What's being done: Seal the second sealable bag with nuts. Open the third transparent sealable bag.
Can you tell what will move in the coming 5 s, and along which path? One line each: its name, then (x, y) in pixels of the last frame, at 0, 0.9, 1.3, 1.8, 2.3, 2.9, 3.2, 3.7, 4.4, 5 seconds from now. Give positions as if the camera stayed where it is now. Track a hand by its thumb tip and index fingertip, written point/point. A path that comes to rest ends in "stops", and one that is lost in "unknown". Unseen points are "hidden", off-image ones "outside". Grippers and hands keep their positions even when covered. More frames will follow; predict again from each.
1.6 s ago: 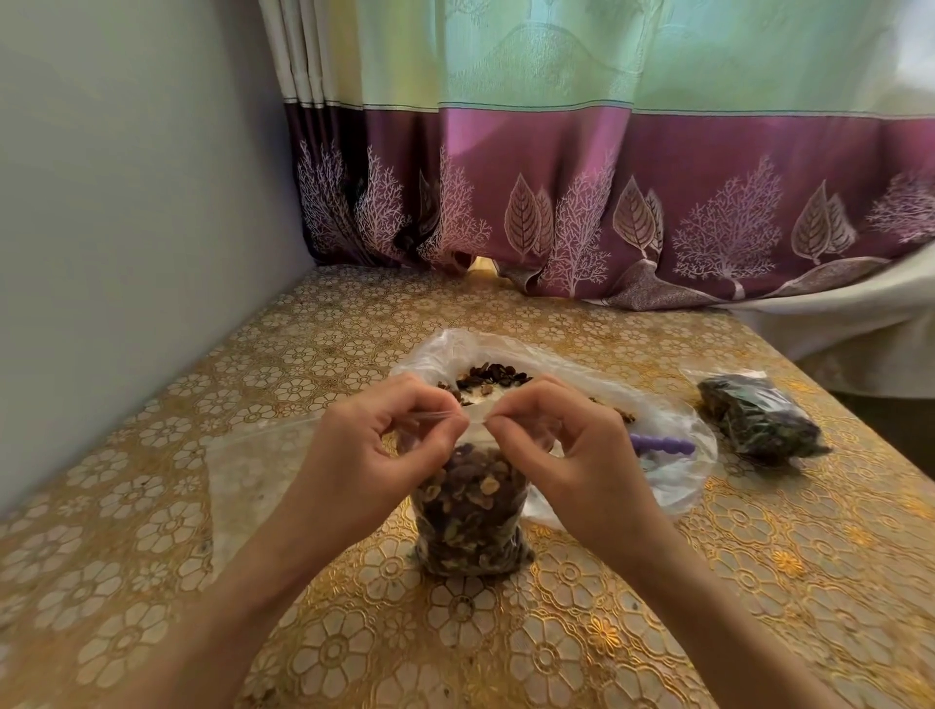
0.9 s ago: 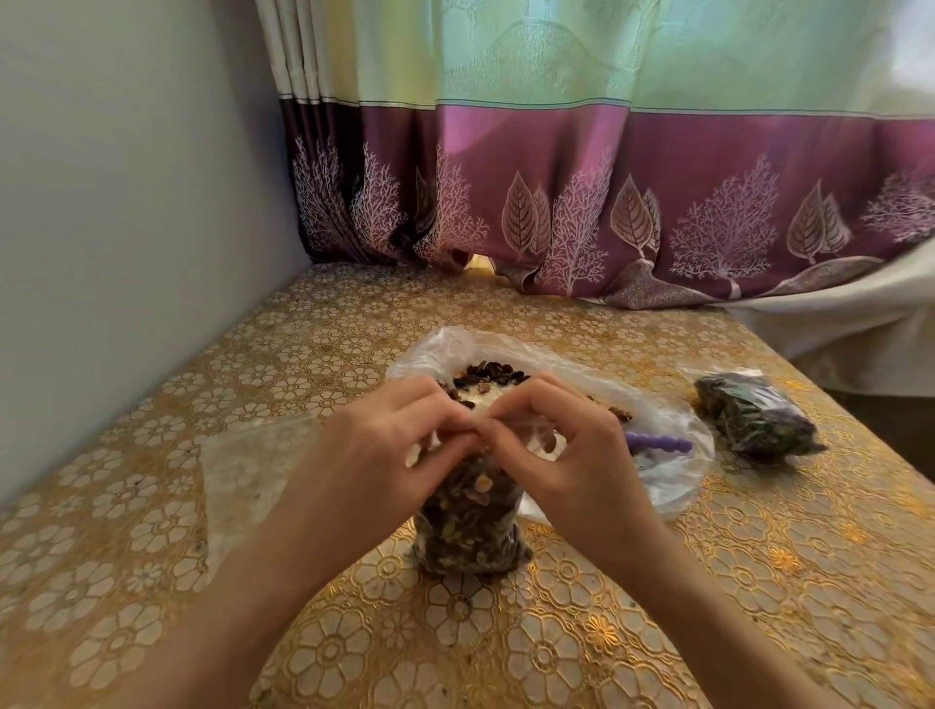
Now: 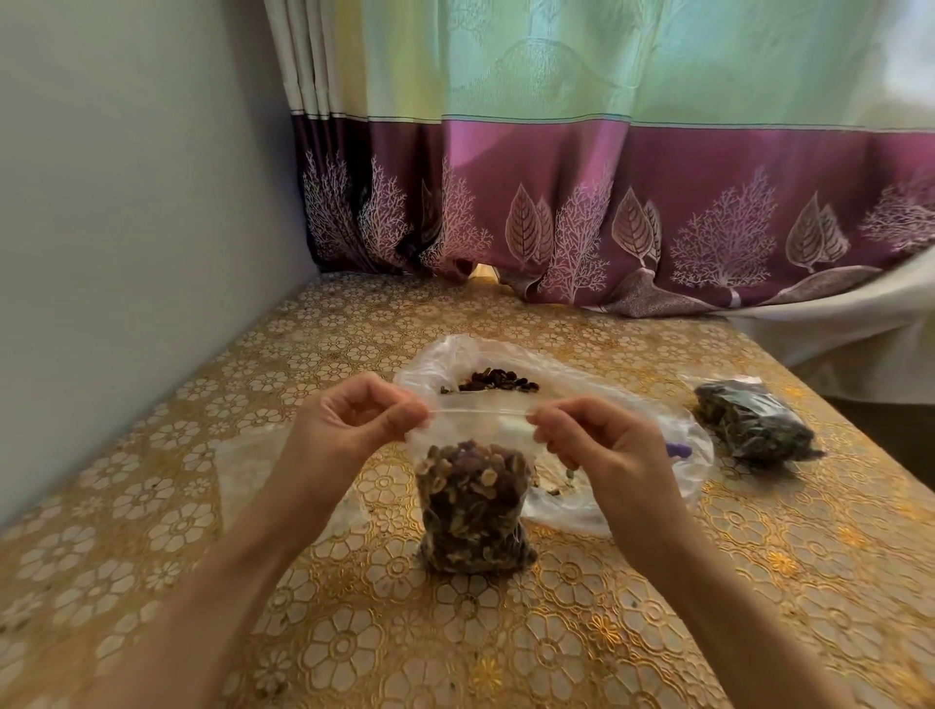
clear zip bag full of nuts: (473, 497) (515, 399) (750, 415) (779, 439) (759, 455) stops
transparent sealable bag: (263, 479) (263, 479) (263, 479) (263, 479) (298, 489) (282, 437) (232, 353) (350, 387) (350, 379) (354, 375)
left hand: (432, 421)/(425, 418) (474, 431)/(493, 388) (454, 479)/(435, 408) (436, 467)/(425, 404) (313, 484)/(304, 425) (263, 398)/(269, 374) (199, 322)/(185, 319) (378, 431)/(372, 393) (370, 424)/(354, 419) (356, 417)/(366, 410)
right hand: (543, 422)/(523, 421) (491, 442)/(531, 348) (723, 435)/(782, 377) (739, 452)/(785, 409) (358, 502)/(346, 455) (308, 465)/(322, 415) (335, 410)/(333, 395) (387, 381)/(363, 397) (361, 409)/(361, 419) (350, 414)/(353, 425)

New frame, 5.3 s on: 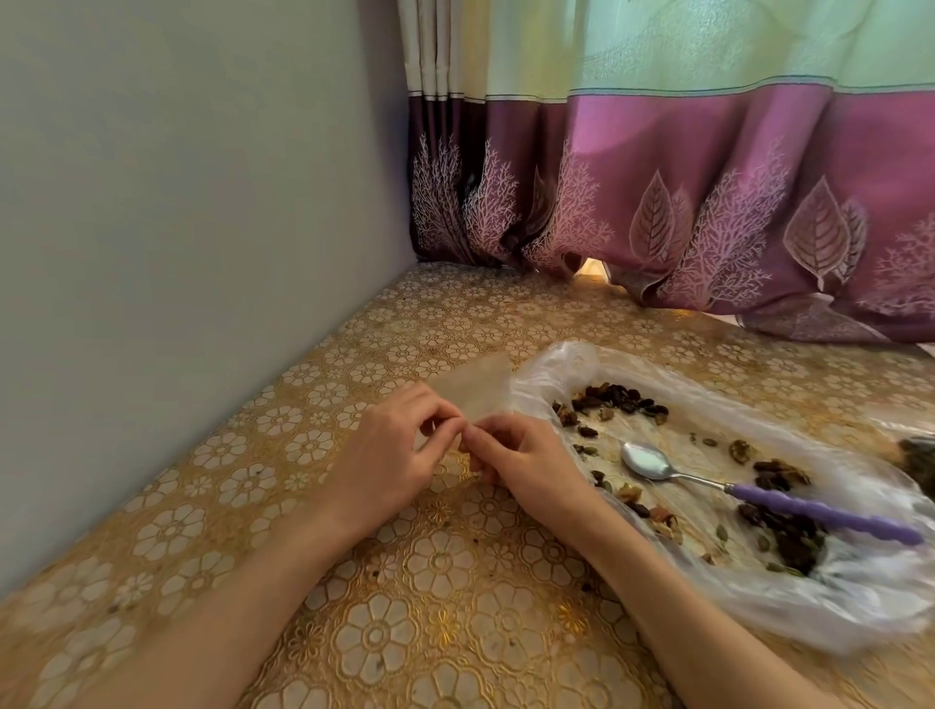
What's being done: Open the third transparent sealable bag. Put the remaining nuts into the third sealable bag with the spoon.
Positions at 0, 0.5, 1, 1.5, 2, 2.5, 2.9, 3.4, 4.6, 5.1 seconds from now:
transparent sealable bag: (470, 393) (458, 389) (447, 374) (435, 392) (442, 426) (432, 443) (441, 439) (473, 438) (638, 540) (645, 553)
purple-handled spoon: (757, 496) (757, 496) (757, 496) (757, 496) (757, 496) (757, 496) (757, 496) (757, 496) outside outside
left hand: (465, 423)/(465, 425) (430, 389)/(435, 390) (463, 423)/(475, 381) (463, 401)/(479, 368) (485, 494)/(462, 363) (468, 490)/(472, 383) (478, 493)/(474, 404) (511, 484)/(493, 412) (683, 565)/(620, 458) (670, 581)/(618, 483)
right hand: (457, 425)/(452, 442) (476, 419)/(473, 444) (504, 378)/(482, 399) (467, 410)/(443, 398) (449, 422)/(456, 408) (433, 475)/(436, 454) (450, 459)/(438, 424) (551, 417)/(542, 418) outside outside

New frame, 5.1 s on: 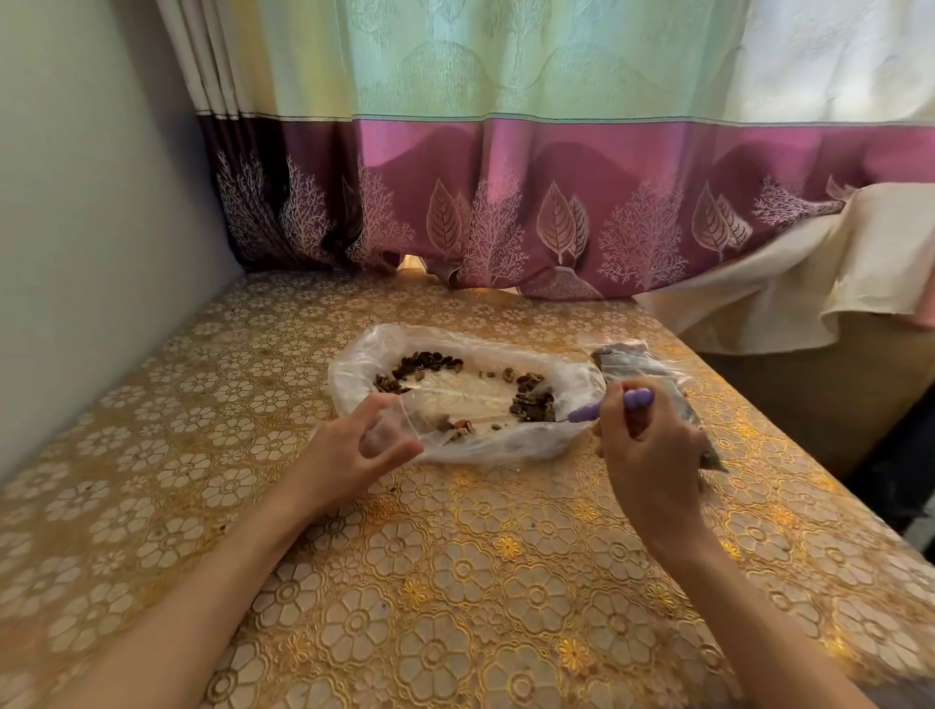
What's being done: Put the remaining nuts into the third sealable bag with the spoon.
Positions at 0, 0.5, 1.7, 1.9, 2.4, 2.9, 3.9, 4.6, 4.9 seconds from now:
transparent sealable bag: (392, 431) (398, 424) (363, 404) (361, 401) (375, 419) (386, 422) (373, 420) stops
purple-handled spoon: (581, 415) (574, 398) (437, 376) (435, 373) (556, 382) (569, 390) (524, 375) (493, 360) (566, 361)
left hand: (419, 449)/(407, 410) (428, 439)/(417, 418) (402, 410)/(386, 377) (398, 407)/(377, 365) (411, 426)/(393, 388) (412, 428)/(394, 396) (410, 427)/(387, 380) (405, 415)/(383, 381) (407, 410)/(385, 377)
right hand: (607, 386)/(603, 395) (603, 387)/(588, 386) (470, 355)/(451, 359) (472, 360)/(449, 357) (592, 362)/(562, 383) (582, 371)/(573, 383) (554, 373)/(536, 369) (530, 357)/(509, 357) (594, 339)/(565, 354)

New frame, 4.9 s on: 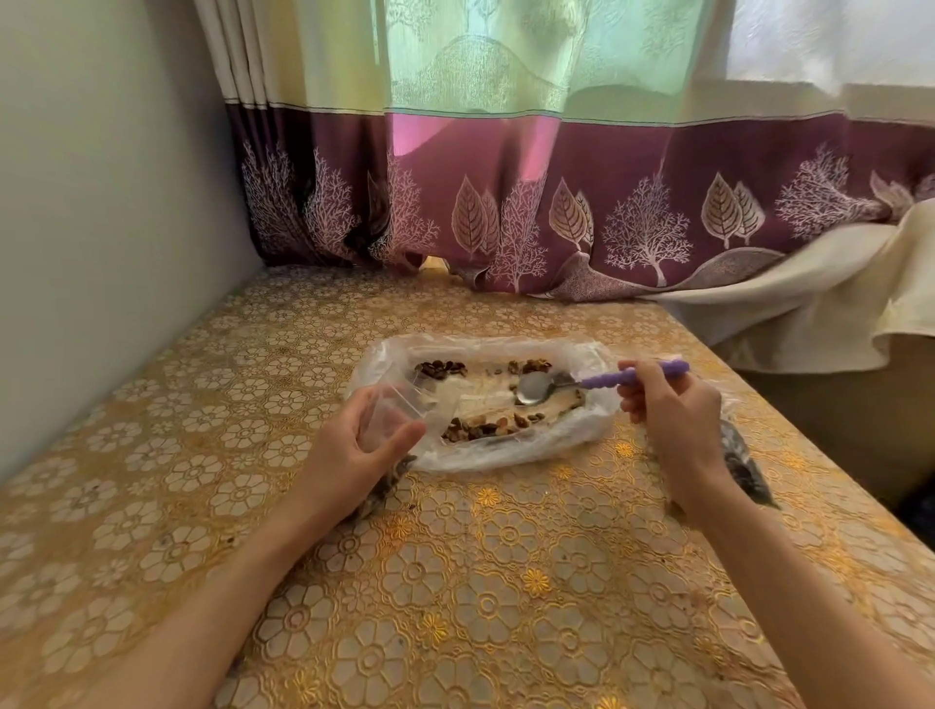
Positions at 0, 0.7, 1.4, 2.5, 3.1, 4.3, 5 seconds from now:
purple-handled spoon: (602, 380) (553, 418) (554, 353) (555, 384) (579, 382) (537, 359) (512, 367)
left hand: (430, 429)/(404, 387) (423, 434)/(411, 397) (420, 432)/(407, 389) (418, 414)/(415, 379) (422, 426)/(416, 401) (416, 425)/(406, 395) (415, 427)/(406, 396)
right hand: (634, 357)/(604, 373) (586, 394)/(562, 418) (599, 336)/(581, 346) (594, 363)/(571, 382) (612, 369)/(587, 381) (579, 348)/(560, 353) (557, 360)/(536, 354)

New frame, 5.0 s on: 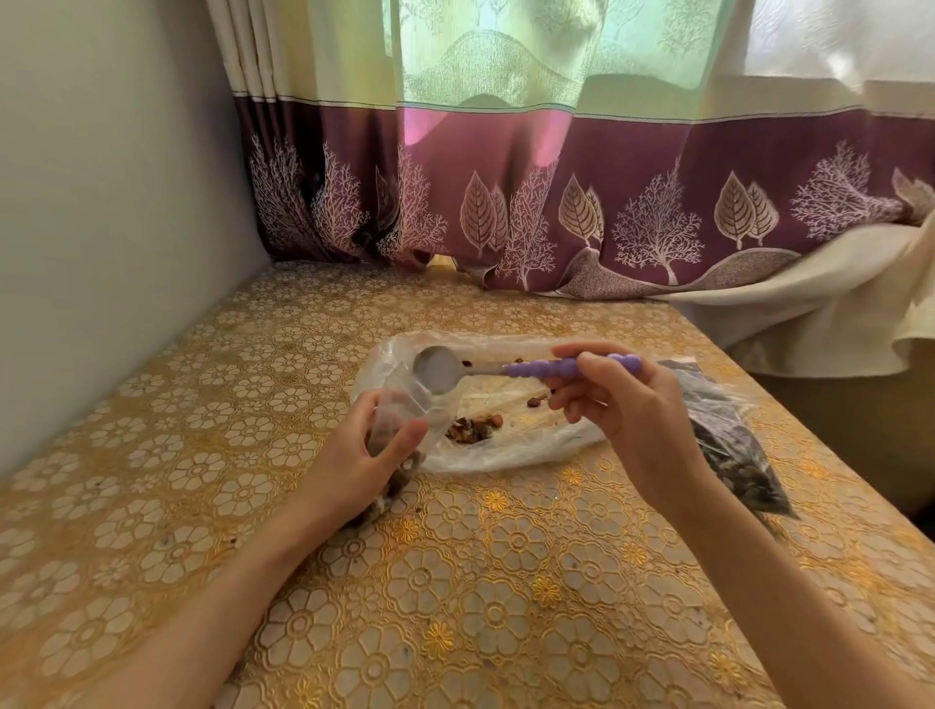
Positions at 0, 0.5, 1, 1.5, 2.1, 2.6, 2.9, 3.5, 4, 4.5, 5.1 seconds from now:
purple-handled spoon: (527, 368) (590, 388) (603, 379) (596, 384) (529, 380) (505, 393) (576, 373) (564, 408) (538, 420) (556, 375) (494, 389)
left hand: (427, 429)/(417, 396) (427, 428)/(419, 400) (439, 435)/(424, 419) (438, 437)/(425, 413) (432, 431)/(422, 406) (431, 431)/(419, 403) (428, 428)/(420, 401) (424, 429)/(414, 398) stops
right hand: (574, 361)/(553, 355) (630, 371)/(607, 389) (625, 354)/(603, 365) (621, 378)/(600, 381) (572, 361)/(553, 377) (547, 384)/(531, 374) (613, 354)/(596, 370) (591, 383)/(564, 394) (572, 407)/(552, 422) (597, 364)/(578, 375) (541, 379)/(521, 376)

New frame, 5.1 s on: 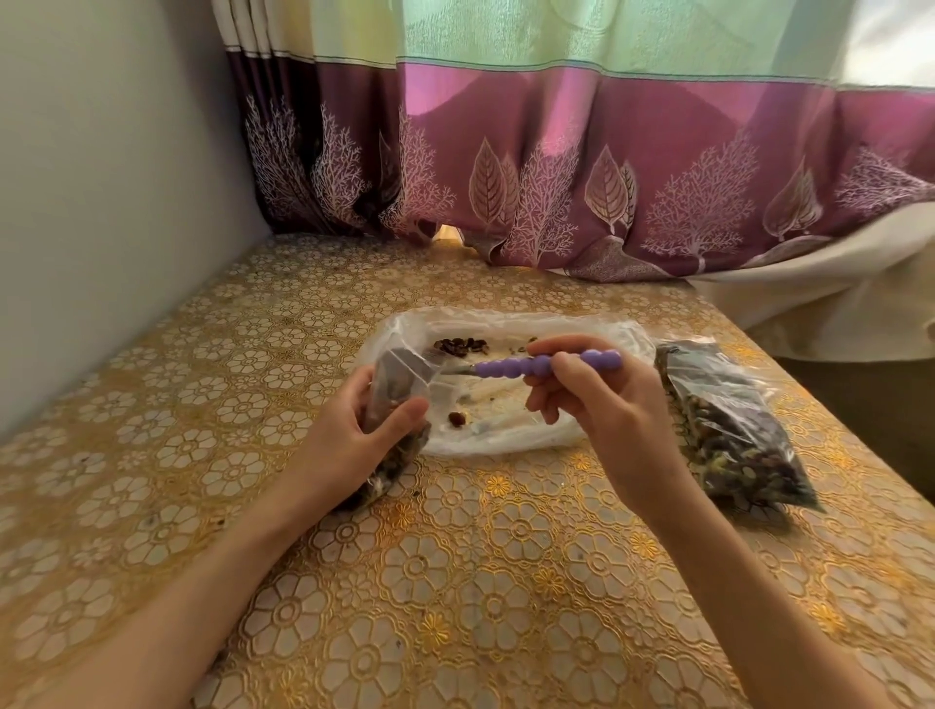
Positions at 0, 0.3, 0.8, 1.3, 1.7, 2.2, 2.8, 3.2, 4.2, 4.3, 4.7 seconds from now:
purple-handled spoon: (500, 368) (575, 339) (628, 379) (650, 372) (633, 373) (531, 362) (538, 360) (585, 352) (587, 345) (572, 336) (513, 335)
right hand: (551, 358)/(529, 354) (627, 324)/(607, 330) (677, 358)/(643, 379) (687, 344)/(651, 366) (667, 361)/(635, 369) (585, 343)/(556, 359) (593, 347)/(568, 357) (626, 327)/(593, 351) (612, 342)/(598, 343) (608, 332)/(589, 340) (561, 322)/(539, 319)

